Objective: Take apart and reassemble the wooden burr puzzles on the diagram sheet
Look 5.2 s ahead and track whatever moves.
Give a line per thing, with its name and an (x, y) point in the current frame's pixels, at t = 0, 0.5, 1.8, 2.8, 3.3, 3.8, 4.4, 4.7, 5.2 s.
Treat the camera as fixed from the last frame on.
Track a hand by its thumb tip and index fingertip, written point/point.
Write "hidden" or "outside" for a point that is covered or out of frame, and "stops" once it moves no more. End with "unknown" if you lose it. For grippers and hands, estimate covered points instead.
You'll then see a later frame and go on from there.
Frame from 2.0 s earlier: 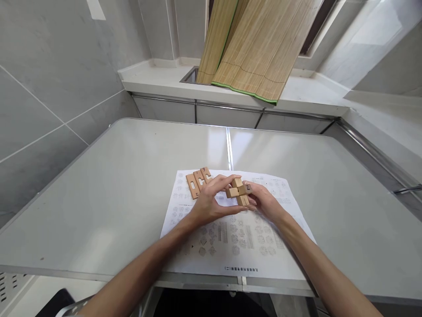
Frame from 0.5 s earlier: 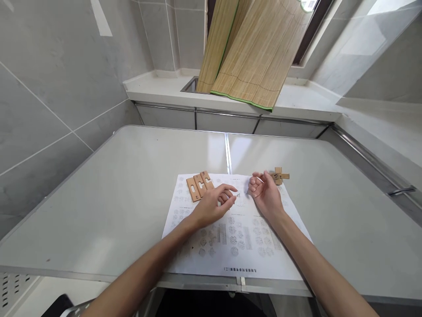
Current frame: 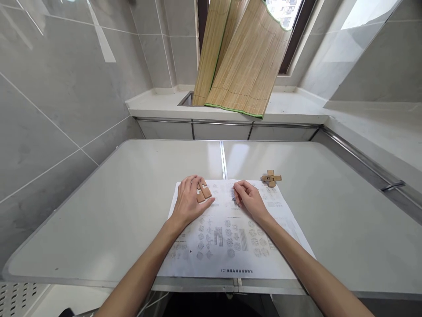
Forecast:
flat wooden piece with oval slot: (199, 195) (199, 196) (203, 183) (207, 183) (206, 185) (209, 187) (213, 192) (218, 196) (218, 197)
flat wooden piece with C-shaped notch: (206, 191) (207, 192) (203, 202) stops
flat notched wooden piece: (204, 183) (206, 184) (213, 200) (220, 193) (218, 198) (219, 199) (223, 192) (217, 196) (217, 196)
left hand: (212, 198)/(205, 180) (213, 201)/(203, 179) (198, 178)/(206, 177) (201, 178)/(215, 181) (204, 180)/(215, 184) (207, 185)/(216, 184) (224, 215)/(218, 182) (227, 219)/(222, 185) (226, 218)/(222, 184)
right hand: (234, 183)/(235, 193) (232, 184)/(234, 194) (218, 210)/(214, 197) (234, 202)/(223, 198) (228, 210)/(221, 201) (228, 207)/(220, 197) (234, 192)/(230, 191) (225, 198)/(225, 195) (226, 196)/(227, 194)

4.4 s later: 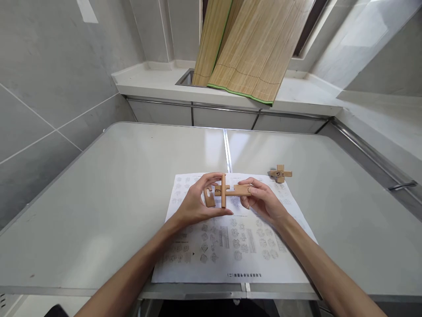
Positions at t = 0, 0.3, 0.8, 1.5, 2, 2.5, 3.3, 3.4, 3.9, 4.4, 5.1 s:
flat wooden piece with oval slot: (224, 191) (228, 195) (229, 197) (229, 193) (233, 185) (229, 188) (220, 194) stops
flat wooden piece with C-shaped notch: (210, 199) (210, 199) (210, 199) (210, 199) (208, 195) (203, 181) (218, 204) stops
flat notched wooden piece: (233, 190) (225, 194) (225, 195) (224, 194) (227, 185) (223, 188) (214, 199) stops
left hand: (233, 216)/(226, 177) (236, 220)/(231, 181) (236, 219)/(231, 180) (231, 221)/(222, 168) (219, 210)/(216, 181) (218, 193)/(204, 161) (234, 222)/(224, 172) (234, 222)/(225, 173) (232, 221)/(225, 172) (232, 222)/(227, 175) (233, 221)/(228, 176)
right hand: (245, 189)/(238, 188) (234, 196)/(232, 191) (235, 194)/(234, 191) (234, 191)/(233, 193) (238, 185)/(239, 188) (234, 191)/(236, 193) (226, 201)/(225, 201) stops

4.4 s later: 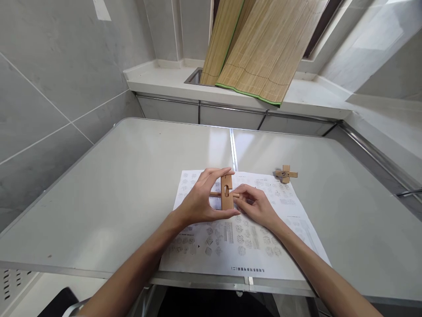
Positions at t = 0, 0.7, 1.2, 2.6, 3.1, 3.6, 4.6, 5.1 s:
flat wooden piece with oval slot: (227, 190) (227, 190) (229, 187) (231, 185) (230, 186) (233, 184) (231, 183) (235, 180)
flat wooden piece with C-shaped notch: (227, 197) (226, 197) (229, 194) (230, 196) (229, 199) (234, 196) (231, 195) (236, 193)
flat notched wooden piece: (220, 195) (220, 195) (221, 193) (226, 191) (226, 191) (228, 190) (231, 188) (234, 187)
left hand: (238, 215)/(235, 170) (239, 215)/(237, 171) (242, 214)/(235, 172) (243, 210)/(235, 177) (242, 211)/(235, 180) (240, 210)/(232, 174) (236, 205)/(228, 173) (237, 201)/(229, 172)
right hand: (231, 199)/(230, 197) (231, 198)/(230, 198) (233, 196)/(234, 196) (235, 194)/(236, 195) (235, 195)/(238, 196) (238, 193)/(241, 195) (238, 194)/(245, 199) (246, 183)/(249, 192)

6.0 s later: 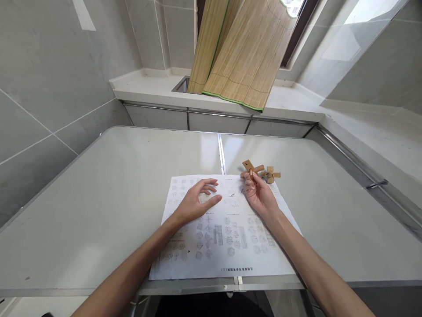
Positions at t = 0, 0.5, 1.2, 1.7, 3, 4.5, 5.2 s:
pale notched wooden block: (267, 175) (267, 175) (267, 175) (267, 175) (267, 175) (268, 173) (265, 166)
left hand: (221, 196)/(218, 183) (218, 192)/(219, 189) (193, 179)/(190, 184) (177, 176)/(174, 180) (175, 174)/(172, 179) (176, 176)/(173, 179) (186, 177)/(183, 177)
right hand: (251, 174)/(252, 172) (251, 171)/(253, 173) (237, 180)/(237, 185) (238, 181)/(237, 185) (243, 181)/(243, 184) (278, 167)/(279, 172) (278, 168)/(277, 170)

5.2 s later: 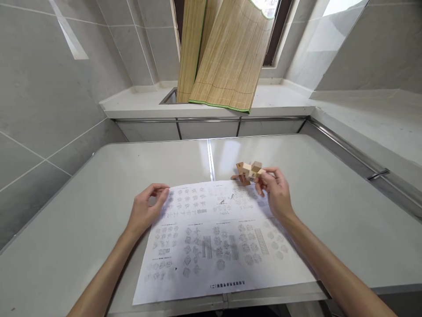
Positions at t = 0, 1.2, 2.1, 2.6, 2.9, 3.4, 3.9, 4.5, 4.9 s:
pale notched wooden block: (254, 172) (200, 196) (207, 205) (208, 207) (206, 202) (207, 201) (207, 203) (205, 205) (203, 207)
pale notched wooden block: (249, 171) (199, 196) (205, 197) (207, 199) (203, 196) (201, 192) (203, 194) (199, 193) (183, 188)
pale wooden block with narrow notch: (260, 173) (206, 194) (210, 203) (211, 205) (211, 198) (210, 194) (211, 197) (210, 197) (191, 183)
left hand: (170, 190)/(169, 190) (207, 210)/(201, 185) (214, 220)/(205, 189) (215, 223)/(207, 191) (211, 214)/(202, 187) (204, 201)/(206, 189) (201, 197)/(205, 196) (200, 197)/(200, 198) (182, 183)/(184, 190)
right hand: (262, 172)/(262, 174) (205, 197)/(201, 201) (207, 209)/(210, 210) (208, 211)/(208, 208) (204, 215)/(205, 192) (203, 210)/(203, 192) (203, 213)/(208, 194) (202, 215)/(207, 198) (203, 219)/(207, 203)

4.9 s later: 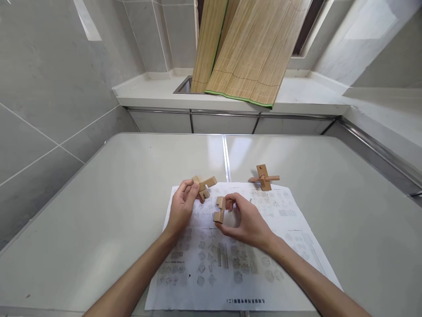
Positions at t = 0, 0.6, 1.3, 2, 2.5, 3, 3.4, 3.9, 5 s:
pale notched wooden block: (220, 210) (239, 205) (234, 211) (228, 218) (224, 215) (224, 216) (223, 216) (207, 197) hidden
pale notched wooden block: (200, 188) (214, 206) (217, 196) (203, 202) (205, 210) (210, 213) (209, 216) (195, 199) hidden
pale wooden block with narrow notch: (208, 183) (225, 206) (226, 201) (214, 213) (214, 212) (216, 213) (216, 215) (201, 197) hidden
left hand: (200, 183)/(201, 190) (217, 196)/(215, 200) (227, 215)/(220, 189) (210, 218)/(207, 193) (213, 228)/(212, 204) (220, 231)/(219, 205) (221, 231)/(223, 204) (209, 207)/(205, 189) (202, 194)/(203, 184)
right hand: (219, 223)/(225, 206) (224, 211)/(223, 199) (230, 203)/(226, 199) (229, 204)/(231, 212) (224, 208)/(221, 208) (225, 207)/(220, 205) (227, 207)/(217, 205) (229, 207)/(220, 200) (238, 189)/(233, 197)

